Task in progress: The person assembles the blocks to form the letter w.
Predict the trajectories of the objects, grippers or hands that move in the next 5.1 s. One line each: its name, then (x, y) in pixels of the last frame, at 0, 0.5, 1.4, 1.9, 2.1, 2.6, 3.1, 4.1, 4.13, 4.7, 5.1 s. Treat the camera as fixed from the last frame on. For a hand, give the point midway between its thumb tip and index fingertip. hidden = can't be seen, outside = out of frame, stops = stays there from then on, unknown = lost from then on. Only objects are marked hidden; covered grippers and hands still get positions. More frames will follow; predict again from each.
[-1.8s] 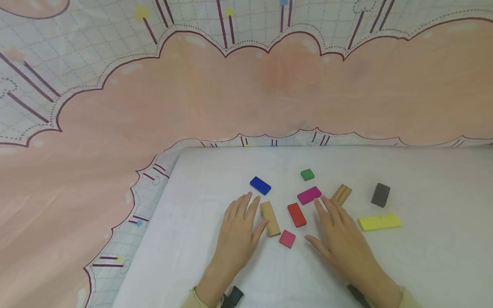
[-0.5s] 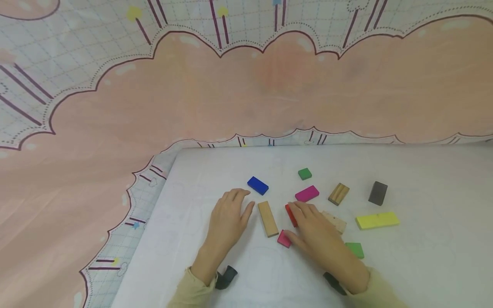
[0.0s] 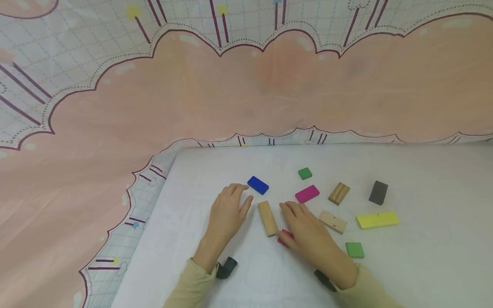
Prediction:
left hand: (245, 193) (245, 187) (250, 185) stops
right hand: (274, 221) (266, 223) (262, 227) (262, 227) (262, 227) (262, 227) (262, 227) (262, 223) (262, 223) (262, 221) (262, 219)

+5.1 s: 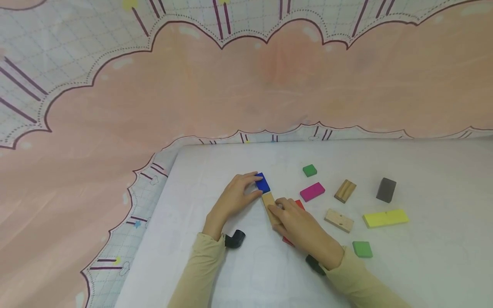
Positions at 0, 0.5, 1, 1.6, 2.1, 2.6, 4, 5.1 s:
left hand: (257, 185) (257, 185) (257, 185) (257, 184) (256, 182) (257, 190) (267, 219) (271, 218)
right hand: (266, 218) (264, 215) (264, 215) (265, 216) (271, 215) (278, 217) (291, 229) (285, 236)

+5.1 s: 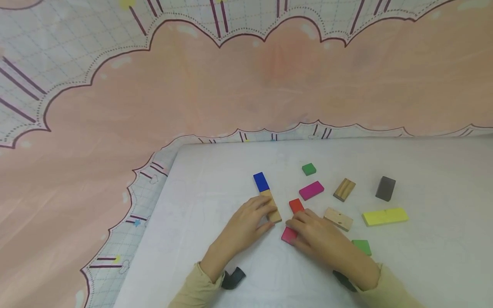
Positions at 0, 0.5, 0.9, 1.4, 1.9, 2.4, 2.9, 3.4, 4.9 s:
right hand: (284, 235) (283, 238) (283, 237) (282, 233) (282, 229) (282, 228) (281, 230) (284, 223) (289, 215)

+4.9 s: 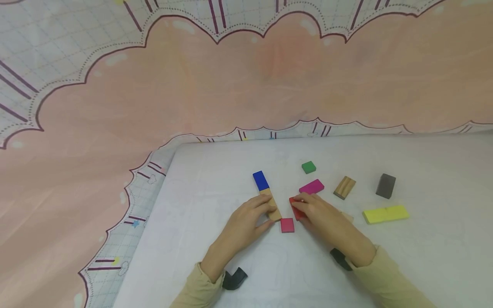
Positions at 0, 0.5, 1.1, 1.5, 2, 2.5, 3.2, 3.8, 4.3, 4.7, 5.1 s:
right hand: (289, 214) (290, 211) (289, 209) (288, 208) (288, 210) (288, 213) (288, 212) (293, 202) (301, 195) (305, 191) (304, 191)

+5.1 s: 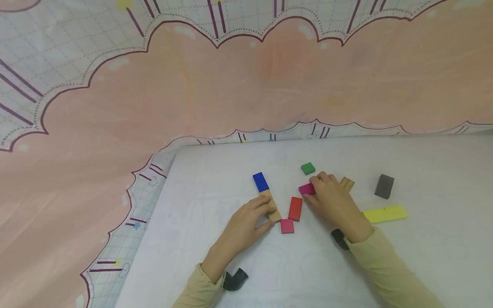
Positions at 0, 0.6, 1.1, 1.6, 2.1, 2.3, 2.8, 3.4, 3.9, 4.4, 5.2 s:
right hand: (304, 192) (303, 191) (301, 190) (301, 188) (302, 188) (301, 187) (299, 188) (298, 187) (297, 188) (296, 189) (294, 190)

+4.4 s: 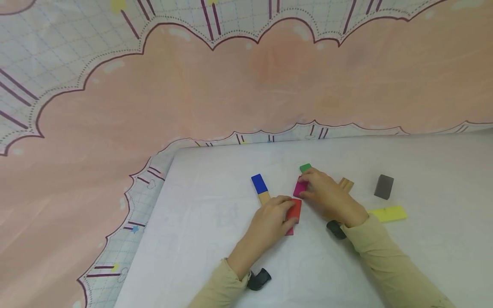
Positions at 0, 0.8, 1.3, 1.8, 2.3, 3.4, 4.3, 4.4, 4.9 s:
left hand: (291, 211) (291, 212) (291, 212) (292, 211) (295, 207) (299, 198) stops
right hand: (294, 191) (292, 192) (292, 193) (292, 193) (296, 185) (300, 172) stops

